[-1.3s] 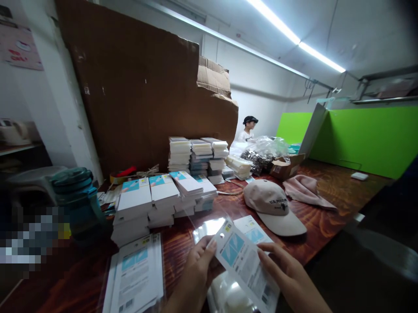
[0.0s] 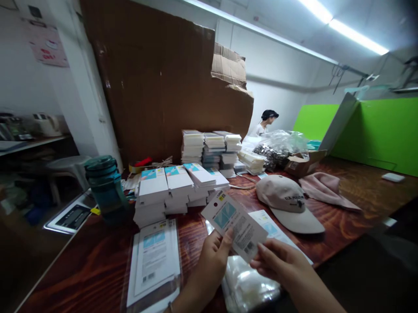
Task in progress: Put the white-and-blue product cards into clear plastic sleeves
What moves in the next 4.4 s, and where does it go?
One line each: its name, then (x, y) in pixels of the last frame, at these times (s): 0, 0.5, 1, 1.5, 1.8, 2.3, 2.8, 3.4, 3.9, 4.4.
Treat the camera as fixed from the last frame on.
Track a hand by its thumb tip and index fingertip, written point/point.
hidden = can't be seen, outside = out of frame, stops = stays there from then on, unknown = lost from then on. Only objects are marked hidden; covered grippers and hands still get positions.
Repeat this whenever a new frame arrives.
white-and-blue product card: (234, 225) (237, 232) (158, 249) (155, 256) stops
clear plastic sleeve: (234, 225) (237, 232) (157, 255) (155, 259) stops
white-and-blue product card: (278, 236) (278, 236) (278, 236) (278, 236) (278, 236) (288, 231) (274, 291) (276, 285) (274, 277) hidden
left hand: (232, 230)/(239, 229) (232, 230)/(241, 239) unknown
right hand: (254, 242)/(255, 254) (263, 235)/(262, 227) (175, 245)/(175, 232) (195, 242)/(188, 235) (279, 241)/(285, 232) (300, 231)/(298, 227) (277, 270)/(274, 282) (279, 260)/(297, 287) (277, 256)/(285, 286) unknown

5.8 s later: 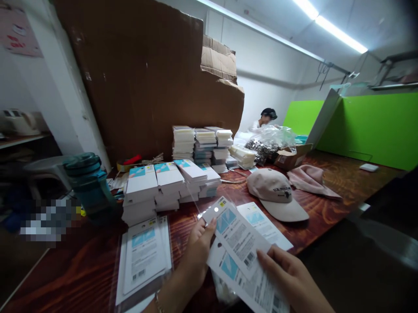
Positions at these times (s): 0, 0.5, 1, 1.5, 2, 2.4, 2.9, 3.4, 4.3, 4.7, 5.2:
white-and-blue product card: (238, 235) (233, 230) (233, 228) (230, 232) (212, 218) (214, 218) (211, 214) (209, 208) (203, 201) (200, 203) (200, 205)
white-and-blue product card: (247, 278) (246, 276) (244, 274) (242, 282) (260, 272) (274, 264) (267, 263) (264, 259) (257, 252) (253, 252) (254, 258)
clear plastic sleeve: (204, 203) (202, 208) (204, 200) (198, 207) (186, 201) (186, 200) (200, 204) (206, 206) (210, 206) stops
left hand: (220, 219)/(223, 217) (220, 219)/(224, 216) (220, 219)/(225, 216) (218, 217)/(224, 218) (202, 210)/(204, 210) (203, 211)/(206, 211) (210, 213)/(213, 213) (218, 217)/(220, 215) (217, 217)/(220, 218) (217, 217)/(222, 219) (215, 215)/(220, 217)
right hand: (257, 252)/(256, 268) (260, 254)/(259, 269) (255, 250)/(259, 267) (253, 255)/(258, 276) unknown

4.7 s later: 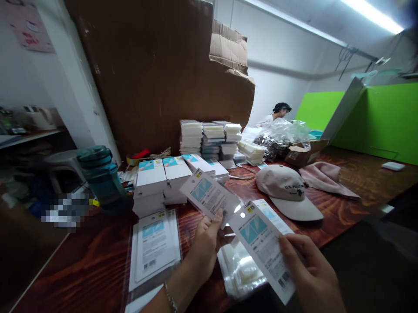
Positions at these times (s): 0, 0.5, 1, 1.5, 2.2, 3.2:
white-and-blue product card: (209, 197) (208, 199) (217, 199) (229, 206) (217, 202) (220, 202)
white-and-blue product card: (263, 249) (264, 254) (271, 252) (270, 257) (268, 258) (268, 260)
clear plastic sleeve: (217, 203) (217, 203) (224, 204) (232, 213) (223, 207) (226, 209)
left hand: (227, 212)/(232, 214) (224, 210)/(229, 212) (235, 217)/(239, 220) (240, 223)/(249, 228) (233, 217)/(240, 218) (235, 219)/(241, 221)
right hand: (278, 240)/(279, 243) (280, 242)/(279, 245) (285, 239)/(283, 247) (283, 239)/(281, 247) (285, 245)/(283, 250) (289, 248)/(285, 255)

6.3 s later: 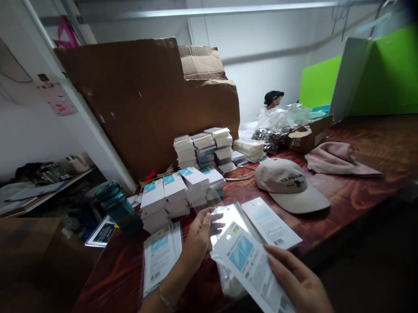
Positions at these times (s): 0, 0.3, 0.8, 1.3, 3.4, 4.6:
white-and-blue product card: (250, 267) (246, 265) (252, 288) (241, 256) (170, 245) (160, 255)
clear plastic sleeve: (219, 219) (210, 209) (208, 218) (208, 217) (168, 252) (159, 258)
left hand: (210, 213)/(216, 212) (213, 219)/(219, 216) (203, 220)/(214, 214) (209, 226)/(225, 219) (165, 238)/(159, 230) (193, 233)/(187, 216)
right hand: (264, 257)/(258, 252) (257, 251)/(253, 247) (258, 263)/(257, 261) (250, 247)/(255, 238) unknown

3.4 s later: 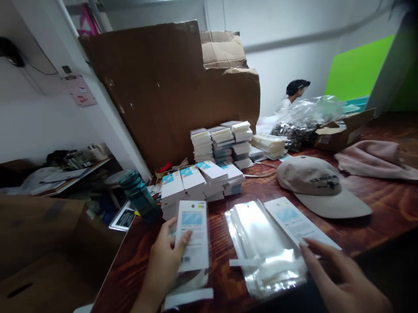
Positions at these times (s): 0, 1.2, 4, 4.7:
white-and-blue product card: (193, 237) (180, 245) stops
clear plastic sleeve: (192, 243) (180, 247) stops
white-and-blue product card: (299, 224) (304, 222) (269, 220) (249, 203)
clear plastic sleeve: hidden (223, 204) (265, 217) (249, 202)
left hand: (190, 230)/(181, 221) (217, 227)/(209, 209) (239, 201)/(246, 207) (256, 204)/(265, 207)

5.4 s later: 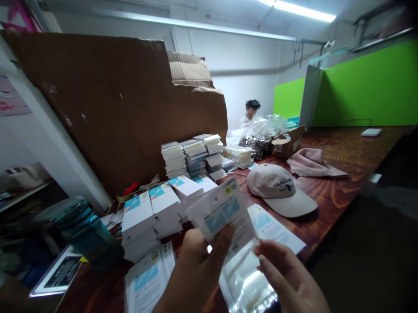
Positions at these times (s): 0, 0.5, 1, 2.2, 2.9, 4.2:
white-and-blue product card: (223, 219) (145, 303) (127, 309) (143, 287) stops
clear plastic sleeve: (225, 226) (143, 312) outside (143, 290) stops
white-and-blue product card: (274, 230) (274, 230) (274, 230) (277, 227) (282, 226) (266, 255)
clear plastic sleeve: hidden hidden hidden (222, 246) (208, 210) (200, 208)
right hand: (264, 253)/(261, 242) (184, 301)/(187, 280) (173, 298)/(173, 294) (290, 237)/(297, 231) (295, 237)/(302, 233) (297, 258)/(287, 253)

